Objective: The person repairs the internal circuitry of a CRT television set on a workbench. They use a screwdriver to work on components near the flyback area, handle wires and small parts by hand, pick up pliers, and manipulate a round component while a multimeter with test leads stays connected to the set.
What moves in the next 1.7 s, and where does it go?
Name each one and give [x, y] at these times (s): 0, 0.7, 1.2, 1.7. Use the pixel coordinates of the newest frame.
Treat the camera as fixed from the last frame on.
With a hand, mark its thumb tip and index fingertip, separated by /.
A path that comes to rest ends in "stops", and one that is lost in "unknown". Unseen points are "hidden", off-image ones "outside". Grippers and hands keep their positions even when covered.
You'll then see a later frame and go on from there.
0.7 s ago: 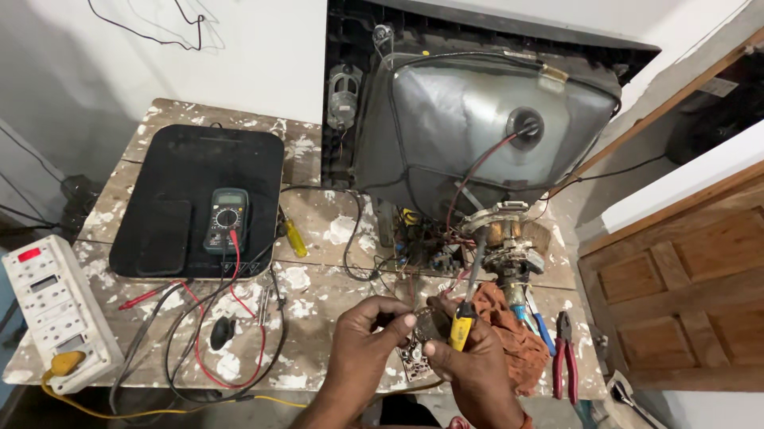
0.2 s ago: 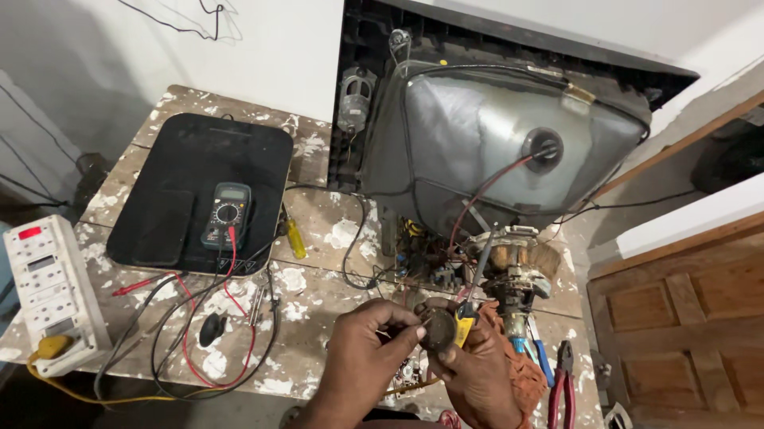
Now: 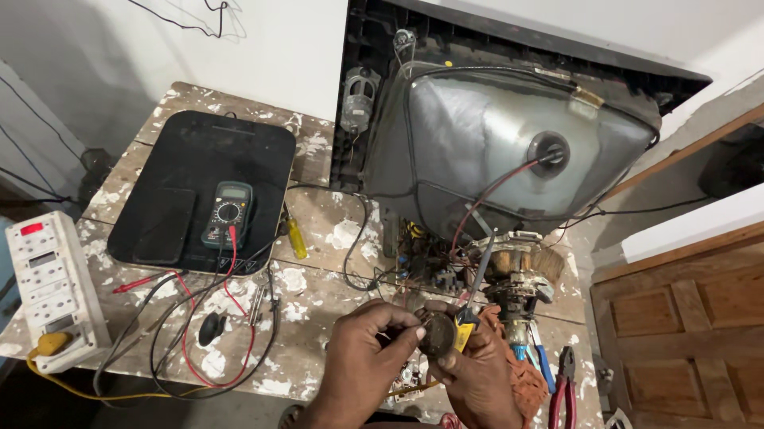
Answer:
left hand: [418, 332]/[415, 325] [413, 330]/[410, 323] [408, 327]/[406, 317] [403, 325]/[401, 318]

